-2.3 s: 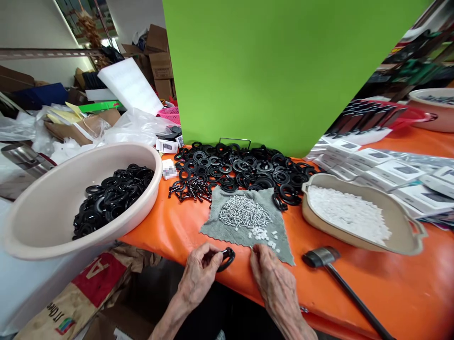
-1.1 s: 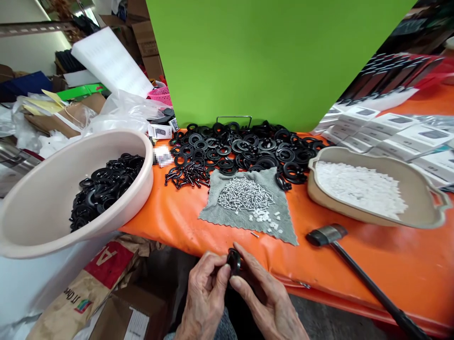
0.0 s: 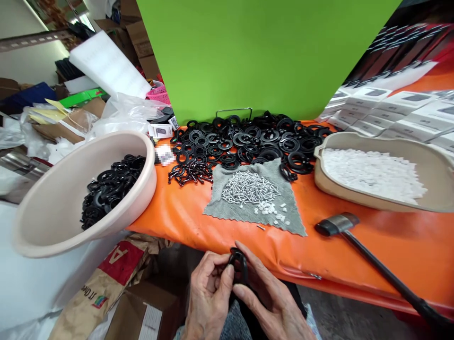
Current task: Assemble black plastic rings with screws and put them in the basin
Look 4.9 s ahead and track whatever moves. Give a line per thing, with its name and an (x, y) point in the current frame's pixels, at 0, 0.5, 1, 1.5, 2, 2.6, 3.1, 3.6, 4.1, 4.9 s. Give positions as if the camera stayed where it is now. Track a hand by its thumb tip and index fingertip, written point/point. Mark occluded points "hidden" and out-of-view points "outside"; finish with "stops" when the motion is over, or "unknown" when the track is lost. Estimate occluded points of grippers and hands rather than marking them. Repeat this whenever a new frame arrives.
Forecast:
black plastic ring with screw: (238, 265) (237, 286) (245, 317) (241, 323) (231, 329) (233, 322) (226, 302) (221, 310) (222, 315) (220, 302)
thin metal pin: (260, 228) (260, 228) (260, 228) (260, 228) (260, 228) (260, 228) (260, 228) (244, 282) (239, 312) (257, 260)
left hand: (231, 268)/(237, 265) (231, 289)/(231, 278) (240, 321)/(245, 313) (233, 330)/(243, 325) (224, 332)/(233, 330) (225, 329)/(232, 323) (217, 294)/(224, 298) (216, 286)/(220, 301) (219, 291)/(220, 308) (214, 281)/(219, 294)
right hand: (237, 284)/(236, 246) (235, 307)/(232, 257) outside/(242, 286) outside/(236, 296) outside/(229, 300) outside/(229, 300) (269, 232)/(264, 232) (249, 283)/(254, 292) (242, 311)/(251, 332) (261, 258)/(269, 272)

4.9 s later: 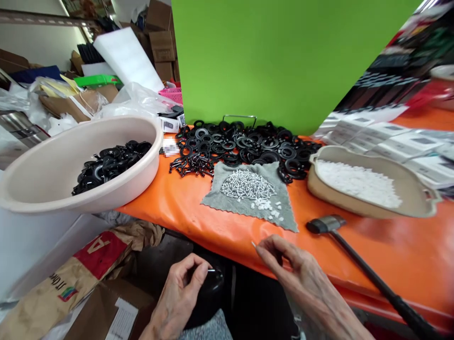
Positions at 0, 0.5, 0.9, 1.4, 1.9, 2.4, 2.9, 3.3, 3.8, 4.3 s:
black plastic ring with screw: (212, 282) (217, 256) (222, 261) (220, 262) (222, 265) (223, 273) (219, 274) (226, 271) (223, 274) (223, 278)
thin metal pin: (253, 244) (266, 223) (266, 223) (266, 223) (266, 223) (266, 223) (266, 223) (267, 219) (253, 242) (233, 275)
left hand: (209, 260)/(211, 276) (210, 246)/(217, 254) (212, 259)/(217, 258) (211, 261)/(218, 257) (214, 267)/(223, 270) (215, 275)/(224, 281) (214, 269)/(219, 272) (222, 266)/(225, 275) (222, 263)/(224, 275) (218, 268)/(222, 277)
right hand: (257, 243)/(263, 257) (219, 274)/(217, 244) (221, 274)/(218, 245) (217, 275)/(215, 248) (221, 279)/(220, 246) unknown

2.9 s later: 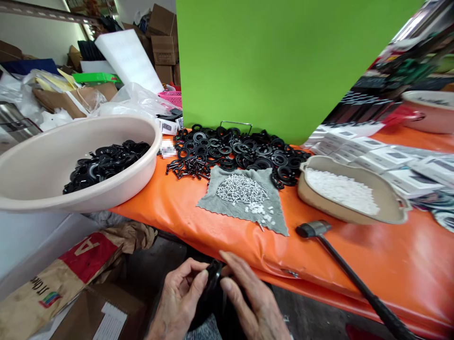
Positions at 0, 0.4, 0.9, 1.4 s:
thin metal pin: (260, 226) (262, 222) (248, 244) (228, 276)
left hand: (210, 271)/(214, 274) (218, 267)/(220, 277) (217, 265)/(218, 277) (213, 270)/(217, 279)

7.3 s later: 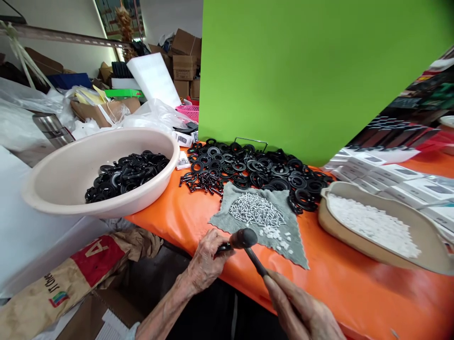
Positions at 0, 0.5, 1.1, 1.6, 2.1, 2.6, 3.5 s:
black plastic ring with screw: (223, 249) (224, 249) (236, 252) (232, 249) (231, 249) (228, 250) (224, 254)
left hand: (233, 250)/(235, 248) (232, 250)/(232, 247) (240, 268)/(245, 245) (230, 247)/(236, 249) (228, 246)/(235, 250) (223, 245)/(229, 249) (222, 250)/(225, 259)

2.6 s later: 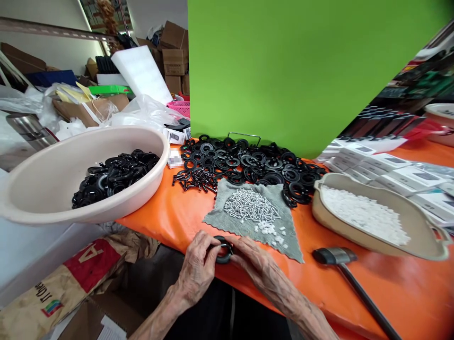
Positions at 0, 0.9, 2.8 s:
black-handled hammer: (354, 283) (354, 283) (260, 259)
left hand: (217, 244)/(223, 248) (216, 249)/(219, 258) (228, 250)/(228, 254)
right hand: (234, 251)/(223, 237) (229, 260)/(219, 245) (271, 291)/(257, 260)

